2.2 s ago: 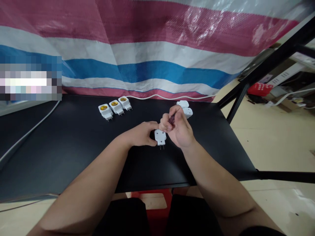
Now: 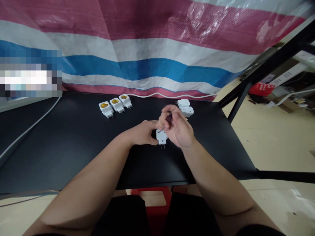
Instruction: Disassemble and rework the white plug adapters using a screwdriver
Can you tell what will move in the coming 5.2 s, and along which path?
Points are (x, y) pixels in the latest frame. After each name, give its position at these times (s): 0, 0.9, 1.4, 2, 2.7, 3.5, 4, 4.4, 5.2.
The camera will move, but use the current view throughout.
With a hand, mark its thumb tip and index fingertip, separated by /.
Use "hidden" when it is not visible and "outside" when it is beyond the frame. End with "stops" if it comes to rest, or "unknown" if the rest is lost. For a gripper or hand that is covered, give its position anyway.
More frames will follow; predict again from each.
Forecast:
small screwdriver with dark red handle: (166, 122) (166, 122) (166, 123) (169, 122) (166, 122) (172, 120) (168, 125) (170, 127) (167, 126)
right hand: (174, 111)/(164, 113) (173, 116)/(169, 116) (173, 114)/(168, 120) (179, 106)/(166, 119) (175, 110)/(165, 119) (185, 101)/(171, 117) (176, 111)/(169, 119) (161, 126)/(169, 125) (173, 115)/(169, 118)

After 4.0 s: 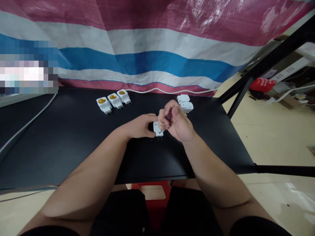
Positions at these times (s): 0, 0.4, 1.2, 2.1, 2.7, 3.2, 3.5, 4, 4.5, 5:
left hand: (156, 135)/(164, 129) (155, 134)/(163, 128) (155, 134)/(161, 130) (155, 134)/(162, 130) (154, 134)/(158, 130) stops
right hand: (174, 105)/(167, 115) (159, 121)/(168, 120) (171, 110)/(168, 113) (176, 105)/(169, 113) (171, 112)/(168, 117) (170, 111)/(162, 120) (172, 113)/(167, 116) (171, 113)/(166, 119) (168, 119)/(165, 123) (172, 110)/(166, 119)

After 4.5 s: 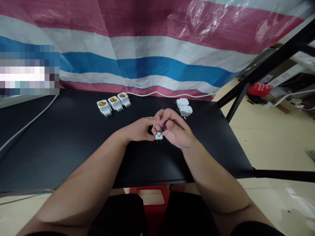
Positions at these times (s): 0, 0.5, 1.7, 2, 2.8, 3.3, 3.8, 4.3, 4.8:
small screwdriver with dark red handle: (163, 128) (164, 127) (165, 125) (164, 127) (164, 126) (164, 126) (163, 127) (166, 126) (168, 124)
right hand: (168, 123)/(165, 126) (171, 115)/(166, 122) (174, 110)/(161, 122) (170, 114)/(163, 123) (170, 115)/(163, 121) (169, 118)/(165, 121) (169, 117)/(163, 124) (175, 110)/(167, 122) (177, 106)/(167, 122)

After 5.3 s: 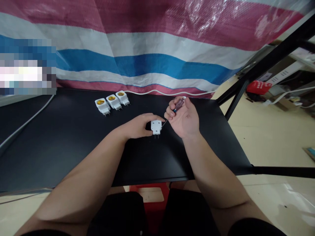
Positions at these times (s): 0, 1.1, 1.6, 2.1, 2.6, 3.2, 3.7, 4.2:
white plug adapter body: (156, 128) (152, 110) (151, 113) (151, 114) (151, 114) (150, 112) (142, 103) (147, 107)
white adapter back cover: (156, 127) (156, 110) (155, 113) (156, 114) (156, 114) (158, 111) (156, 115) (148, 132)
small screwdriver with dark red handle: (174, 111) (162, 129) stops
left hand: (154, 132)/(166, 123) (151, 115)/(155, 105) (151, 107)/(153, 106) (157, 114)/(156, 106) (157, 115)/(156, 106) (156, 111)/(155, 107) (143, 95)/(137, 97) (147, 104)/(143, 100)
right hand: (187, 91)/(177, 104) (159, 116)/(159, 107) (154, 118)/(157, 110) (153, 118)/(155, 109) (154, 119)/(155, 108) (156, 116)/(156, 107) (156, 122)/(154, 113) (149, 132)/(149, 127)

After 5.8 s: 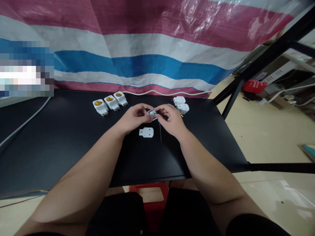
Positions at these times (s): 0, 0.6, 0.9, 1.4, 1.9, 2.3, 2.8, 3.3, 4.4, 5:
left hand: (155, 117)/(154, 109) (153, 119)/(152, 110) (153, 117)/(150, 110) (153, 114)/(146, 111) (155, 115)/(147, 111) (155, 116)/(147, 110) (156, 118)/(154, 105) (155, 117)/(153, 107) (156, 117)/(153, 108) (152, 114)/(149, 106)
right hand: (157, 115)/(155, 111) (155, 117)/(156, 113) (157, 117)/(157, 113) (153, 116)/(159, 116) (153, 118)/(160, 120) (155, 115)/(156, 113) (156, 114)/(156, 115) (156, 116)/(156, 116) (155, 115)/(154, 115) (165, 123)/(164, 123)

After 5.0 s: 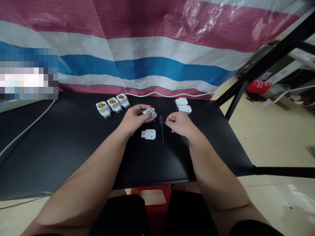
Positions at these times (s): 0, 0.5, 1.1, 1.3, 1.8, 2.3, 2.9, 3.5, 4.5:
left hand: (155, 116)/(152, 108) (154, 116)/(152, 109) (157, 120)/(154, 112) (158, 121)/(155, 113) (158, 121)/(156, 112) (160, 119)/(159, 111) (156, 117)/(155, 108) (155, 115)/(153, 106) (157, 120)/(155, 108)
right hand: (168, 125)/(166, 125) (168, 127)/(168, 125) (158, 118)/(157, 118) (158, 118)/(158, 119) (158, 119)/(158, 121) (156, 116)/(164, 116) (159, 115)/(162, 115) (157, 117)/(163, 114) (157, 114)/(160, 114)

